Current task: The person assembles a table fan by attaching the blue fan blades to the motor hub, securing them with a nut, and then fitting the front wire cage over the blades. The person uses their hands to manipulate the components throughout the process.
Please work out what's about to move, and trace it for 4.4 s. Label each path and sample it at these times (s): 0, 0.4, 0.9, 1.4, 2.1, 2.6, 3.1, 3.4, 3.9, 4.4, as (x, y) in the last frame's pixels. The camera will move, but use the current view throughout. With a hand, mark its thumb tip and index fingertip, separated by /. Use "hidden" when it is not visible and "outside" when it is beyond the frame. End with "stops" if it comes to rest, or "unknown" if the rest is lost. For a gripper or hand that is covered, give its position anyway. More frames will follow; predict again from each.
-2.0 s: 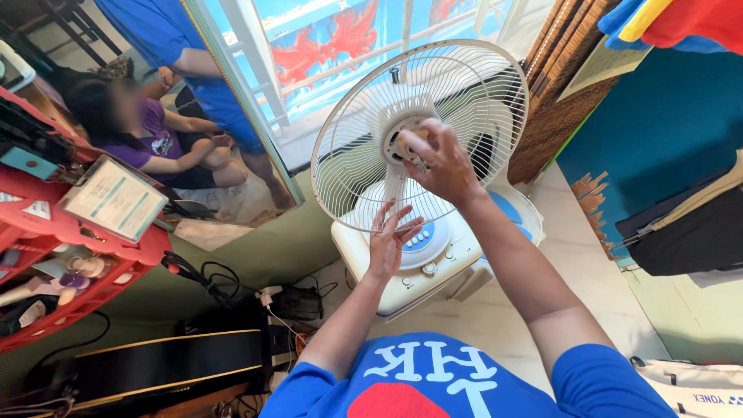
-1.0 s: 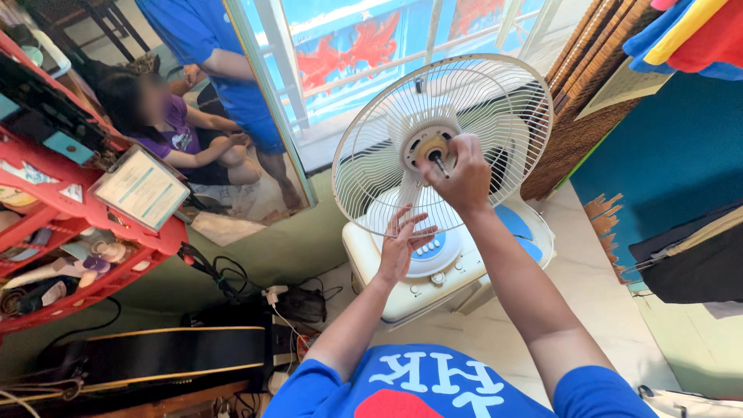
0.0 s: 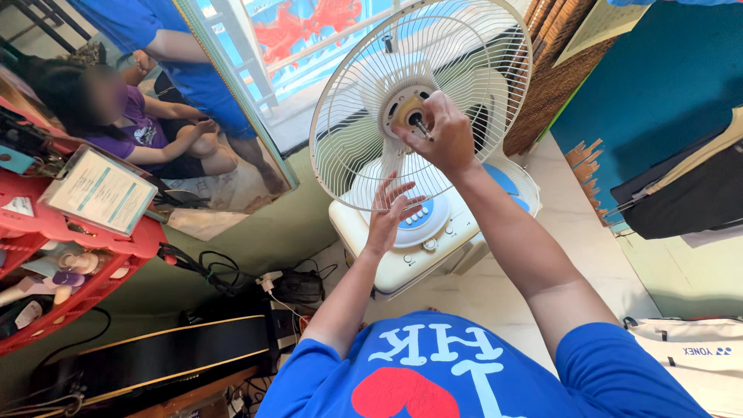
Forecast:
left hand: (404, 197)/(394, 172) (408, 207)/(381, 162) (420, 186)/(388, 136) (414, 208)/(405, 169) (414, 208)/(404, 176) (416, 225)/(404, 158) (413, 215)/(405, 170) stops
right hand: (394, 129)/(424, 114) (402, 131)/(408, 105) (400, 112)/(422, 111) (410, 133)/(396, 122) (399, 141)/(414, 107) (426, 125)/(403, 125) (402, 129)/(425, 115) (404, 146)/(404, 113) (430, 130)/(400, 126) (417, 135)/(407, 117)

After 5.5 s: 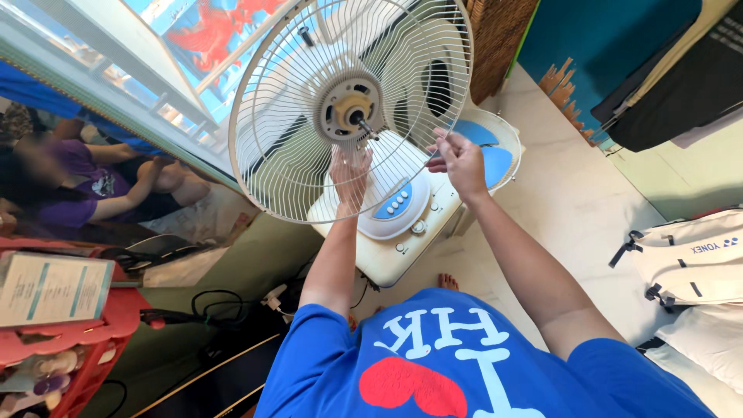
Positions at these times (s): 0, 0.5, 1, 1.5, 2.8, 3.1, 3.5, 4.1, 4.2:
blue three-blade fan propeller: (485, 153) (485, 153) (485, 153) (485, 153) (472, 139) (471, 142) (472, 136) (524, 117) (535, 115)
black blade cap nut: (465, 150) (465, 150) (465, 150) (465, 150) (472, 136) (470, 141) (474, 131) (543, 98) (561, 92)
left hand: (370, 151)/(353, 142) (372, 149)/(357, 140) (359, 161)/(330, 143) (374, 197)/(368, 181) (469, 188)/(471, 182) (468, 162)/(468, 156) (459, 173)/(459, 168) (471, 149)/(477, 150) (478, 149)/(485, 148)
right hand: (441, 140)/(435, 132) (437, 153)/(427, 157) (446, 170)/(442, 166) (466, 257)/(468, 255) (459, 170)/(449, 155) (454, 166)/(441, 161) (450, 153)/(452, 147) (499, 151)/(496, 126) (510, 148)/(510, 122)

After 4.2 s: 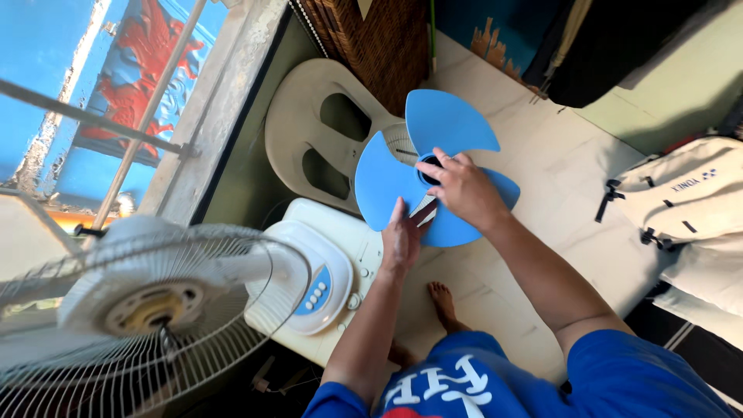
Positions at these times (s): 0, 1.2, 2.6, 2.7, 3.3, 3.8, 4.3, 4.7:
blue three-blade fan propeller: (431, 170) (345, 363) (355, 307) (341, 309) (292, 329) (290, 320) (282, 327) (265, 326)
black blade cap nut: (431, 170) outside outside outside outside outside outside outside
left hand: (400, 199)/(411, 187) (254, 379)/(282, 335) (220, 263)/(228, 247) (220, 265)/(227, 251) (191, 305)/(204, 270) (191, 317)/(204, 282) (193, 306)/(210, 275) (202, 286)/(213, 260)
right hand: (431, 192)/(418, 165) (375, 412)/(349, 387) (362, 337)/(360, 303) (348, 340)/(342, 307) (307, 352)/(282, 329) (304, 345)/(282, 318) (294, 351)/(274, 324) (280, 351)/(259, 324)

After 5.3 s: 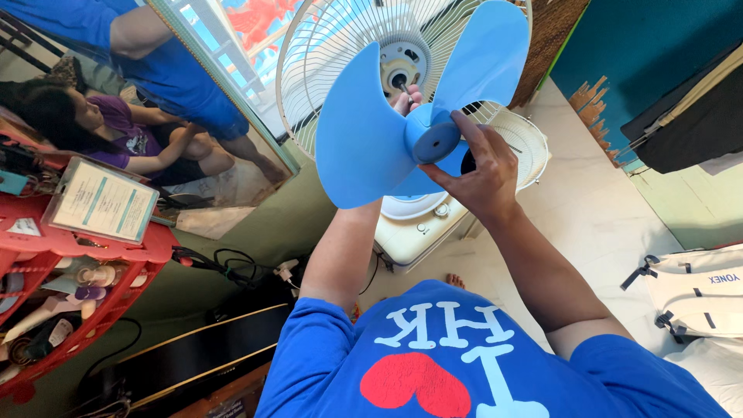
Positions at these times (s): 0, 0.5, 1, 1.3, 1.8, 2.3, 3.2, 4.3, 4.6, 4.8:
blue three-blade fan propeller: (432, 135) (425, 130) (415, 117) (410, 111) (407, 102) (407, 101) (406, 105) (402, 111) stops
black blade cap nut: (469, 163) (463, 157) (450, 141) (443, 134) (436, 123) (452, 128) (409, 114) stops
left hand: (404, 98)/(404, 82) (389, 111)/(391, 98) (339, 174)/(309, 167) (349, 161)/(339, 149) (346, 165)/(330, 142) (348, 174)/(318, 154) (376, 132)/(379, 124) (376, 139)/(383, 133) stops
right hand: (422, 162)/(456, 112) (416, 158)/(450, 108) (407, 145)/(440, 94) (401, 140)/(434, 91) (393, 130)/(426, 83) (420, 147)/(455, 97) (400, 137)/(409, 101) (405, 140)/(412, 109) (407, 141)/(406, 113) (405, 139)/(413, 111)

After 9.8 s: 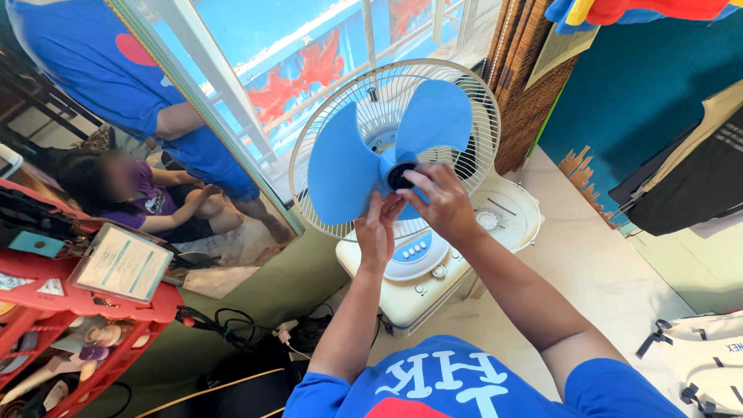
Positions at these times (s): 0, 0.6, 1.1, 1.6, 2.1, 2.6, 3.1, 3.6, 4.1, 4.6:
left hand: (376, 194)/(380, 186) (376, 195)/(379, 186) (380, 194)/(382, 185) (377, 194)/(380, 180) (379, 193)/(382, 181) (378, 194)/(382, 185) (373, 197)/(380, 189) (359, 235)/(358, 224) (330, 237)/(323, 224) (328, 237)/(321, 225)
right hand: (400, 192)/(404, 172) (397, 189)/(412, 171) (402, 188)/(408, 174) (395, 184)/(408, 172) (398, 184)/(404, 174) (401, 192)/(402, 178) (391, 197)/(402, 176) (445, 164)/(456, 151) (474, 156)/(472, 157) (474, 155)/(472, 157)

